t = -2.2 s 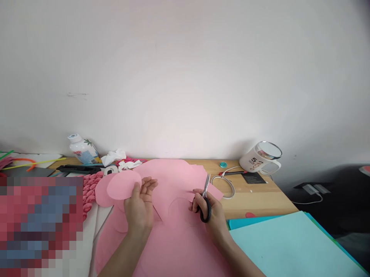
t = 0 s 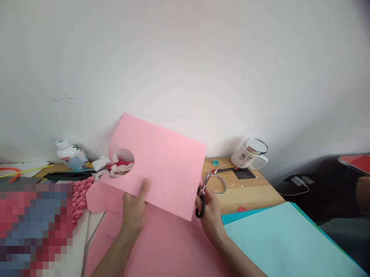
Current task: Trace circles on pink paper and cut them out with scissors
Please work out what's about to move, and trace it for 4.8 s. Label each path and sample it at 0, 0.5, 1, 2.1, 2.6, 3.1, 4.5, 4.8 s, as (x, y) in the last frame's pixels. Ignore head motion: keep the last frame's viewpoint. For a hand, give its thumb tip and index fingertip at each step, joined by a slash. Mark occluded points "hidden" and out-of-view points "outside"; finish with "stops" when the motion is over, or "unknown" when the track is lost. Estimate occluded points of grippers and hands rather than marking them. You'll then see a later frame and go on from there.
black-handled scissors: (202, 194) (193, 203) (186, 211) (197, 202) (197, 201) stops
pink paper sheet with traced circles: (159, 164) (152, 164) (146, 169) (158, 181) stops
left hand: (149, 178)/(146, 175) (159, 183)/(153, 172) (162, 192)/(160, 189) (172, 199)/(172, 191) (181, 197)/(187, 211) (178, 198)/(184, 207) (181, 201)/(182, 214) (182, 202)/(183, 210)
right hand: (191, 193)/(194, 190) (181, 204)/(180, 201) (175, 225)/(174, 209) (184, 205)/(188, 198) (185, 201)/(188, 199) (185, 200)/(189, 198) (186, 195)/(190, 197) (187, 196)/(190, 198)

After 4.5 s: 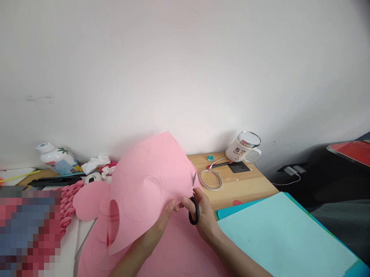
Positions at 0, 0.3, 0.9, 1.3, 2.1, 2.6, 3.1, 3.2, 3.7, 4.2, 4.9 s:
black-handled scissors: (193, 199) (193, 198) (193, 198) (186, 205) stops
pink paper sheet with traced circles: (149, 182) (149, 183) (148, 183) (147, 183) (144, 184) (143, 183) (141, 183) stops
right hand: (179, 195)/(183, 196) (180, 195)/(184, 196) (180, 197)/(187, 201) (173, 203)/(180, 207) (173, 203)/(181, 198) (172, 203)/(183, 200) (174, 203)/(180, 197) (174, 202)/(180, 197) (173, 206)/(177, 199) (176, 206)/(178, 190) (174, 206)/(179, 192)

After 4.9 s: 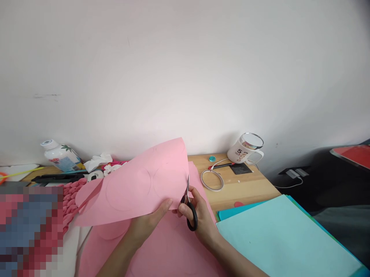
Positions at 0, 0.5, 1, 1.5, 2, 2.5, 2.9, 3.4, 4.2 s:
pink paper sheet with traced circles: (142, 182) (141, 181) (141, 180) (142, 178) (144, 179) (144, 179) (144, 179) (145, 178) (147, 175)
left hand: (168, 199)/(164, 186) (167, 198)/(166, 191) (165, 197)/(164, 191) (164, 194)/(163, 186) (167, 198)/(163, 184) (168, 198)/(161, 181) (167, 199)/(162, 183) (166, 198)/(163, 185) (169, 199)/(165, 213)

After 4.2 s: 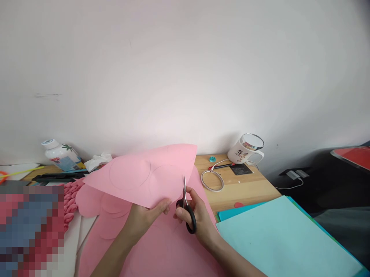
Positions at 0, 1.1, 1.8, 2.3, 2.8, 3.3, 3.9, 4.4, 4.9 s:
pink paper sheet with traced circles: (147, 175) (150, 171) (152, 171) (154, 170) (158, 170) stops
left hand: (169, 199)/(165, 213) (168, 199)/(164, 201) (168, 199)/(163, 202) (166, 198)/(164, 201) (166, 195)/(165, 203) (172, 201)/(174, 202) (173, 200)/(173, 196) (173, 201)/(172, 190) (172, 200)/(168, 186)
right hand: (173, 210)/(179, 192) (176, 206)/(180, 191) (176, 206)/(180, 193) (176, 208)/(180, 193) (173, 212)/(177, 196) (171, 215)/(179, 196) (170, 217)/(176, 191) (171, 217)/(177, 194) (172, 214)/(177, 193)

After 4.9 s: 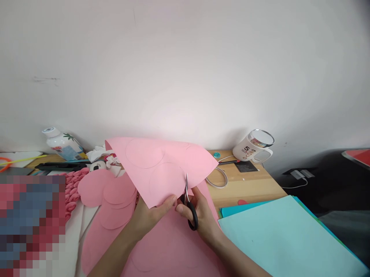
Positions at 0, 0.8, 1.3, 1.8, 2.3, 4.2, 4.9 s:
pink paper sheet with traced circles: (161, 164) (164, 163) (166, 161) (167, 161) (166, 163) (173, 167) (172, 167)
left hand: (175, 194)/(171, 179) (172, 193)/(168, 177) (172, 193)/(169, 188) (170, 192)/(168, 186) (170, 191)/(171, 195) (171, 196)/(170, 208) (172, 196)/(172, 199)
right hand: (175, 209)/(180, 188) (176, 204)/(179, 187) (176, 206)/(180, 188) (176, 206)/(179, 195) (172, 212)/(178, 202) (179, 212)/(178, 209) (177, 211)/(177, 207)

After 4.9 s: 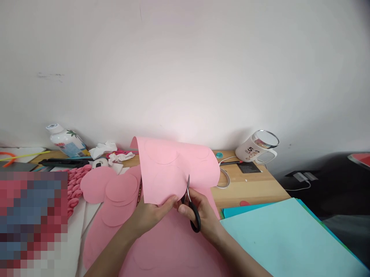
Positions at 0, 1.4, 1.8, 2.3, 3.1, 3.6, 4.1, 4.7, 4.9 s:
left hand: (175, 195)/(174, 198) (173, 196)/(172, 203) (173, 196)/(170, 203) (172, 195)/(173, 197) (176, 190)/(173, 191) (178, 192)/(176, 183) stops

